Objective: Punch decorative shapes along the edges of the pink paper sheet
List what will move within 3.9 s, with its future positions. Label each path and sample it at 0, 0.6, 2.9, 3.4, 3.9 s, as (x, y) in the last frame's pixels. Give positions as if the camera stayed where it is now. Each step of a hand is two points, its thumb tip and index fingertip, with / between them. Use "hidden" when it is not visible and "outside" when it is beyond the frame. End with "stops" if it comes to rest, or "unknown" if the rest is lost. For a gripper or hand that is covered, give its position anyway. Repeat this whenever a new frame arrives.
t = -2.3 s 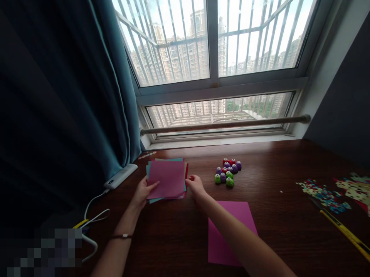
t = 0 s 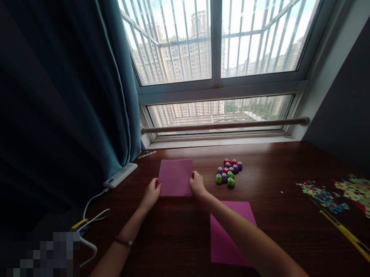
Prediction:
stack of colored paper with light pink top: (176, 178) (164, 188) (162, 190) stops
left hand: (164, 181)/(162, 178) (153, 189)/(149, 185) unknown
right hand: (187, 174)/(187, 175) (174, 181)/(178, 181) (260, 266)/(256, 237) stops

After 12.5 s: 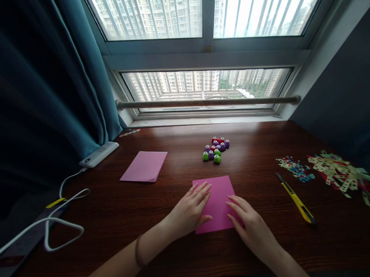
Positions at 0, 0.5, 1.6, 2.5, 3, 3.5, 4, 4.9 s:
purple craft punch: (223, 147) (223, 146) (230, 171) (232, 172) (231, 171) (232, 171) (230, 173) (228, 177)
left hand: (212, 219)/(213, 194) (211, 202)/(211, 184) (212, 201)/(204, 176) (211, 197)/(206, 176) (210, 197)/(205, 176) unknown
right hand: (232, 214)/(225, 204) (226, 150)/(221, 141) (230, 173)/(230, 167) (232, 175)/(231, 168) (231, 175)/(232, 168) (232, 174)/(232, 168) (231, 177)/(230, 171) (232, 179)/(227, 172)

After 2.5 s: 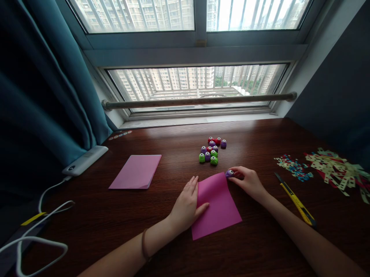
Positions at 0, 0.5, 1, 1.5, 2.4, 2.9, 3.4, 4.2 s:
right hand: (230, 178)/(229, 171) (229, 178)/(229, 171) (230, 177)/(230, 170) (229, 180)/(228, 173) (230, 182)/(224, 174) (229, 182)/(225, 174) (235, 171)/(233, 166) (235, 165)/(230, 163)

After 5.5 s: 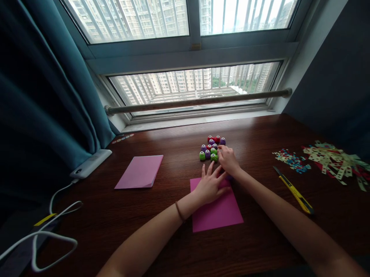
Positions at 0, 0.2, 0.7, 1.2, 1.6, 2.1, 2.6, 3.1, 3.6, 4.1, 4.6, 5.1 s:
purple craft punch: (229, 177) (229, 177) (229, 174) (243, 163) (243, 163) (246, 155) (249, 153) stops
tiny pink paper cutout: hidden hidden hidden (229, 175) (229, 175) (229, 175) (228, 175) (230, 170) (279, 150) hidden hidden hidden
left hand: (230, 189)/(230, 172) (229, 188)/(230, 168) (228, 187)/(222, 166) stops
right hand: (218, 150)/(217, 149) (225, 156)/(222, 155) (230, 177)/(226, 162) (244, 166)/(242, 154) (244, 165)/(242, 154) (249, 158)/(249, 149) (229, 175)/(228, 175) (231, 169)/(231, 171) (282, 149)/(280, 149) (294, 144)/(289, 142) (233, 169)/(228, 168) (234, 167)/(230, 168)

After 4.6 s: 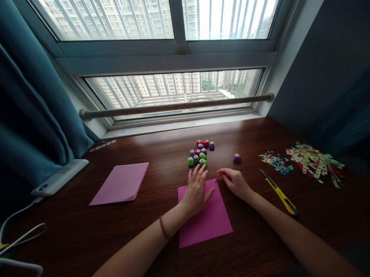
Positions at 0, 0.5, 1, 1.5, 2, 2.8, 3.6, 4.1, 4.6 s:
green craft punch: (203, 162) (203, 162) (203, 162) (203, 162) (209, 162) (221, 179) (220, 180) (217, 184) (217, 183)
left hand: (213, 187)/(211, 172) (199, 180)/(202, 177) (205, 203)/(205, 190) (207, 208)/(201, 183) (206, 208)/(199, 182) (206, 206)/(199, 182) (207, 207)/(198, 182) (207, 207)/(199, 182) (206, 201)/(198, 175)
right hand: (222, 175)/(217, 174) (223, 173)/(219, 173) (235, 162)/(232, 161) (213, 169)/(213, 163) (212, 166)/(210, 161) (223, 182)/(223, 179) (222, 185)/(223, 181) (220, 187)/(217, 182) (221, 181)/(220, 171)

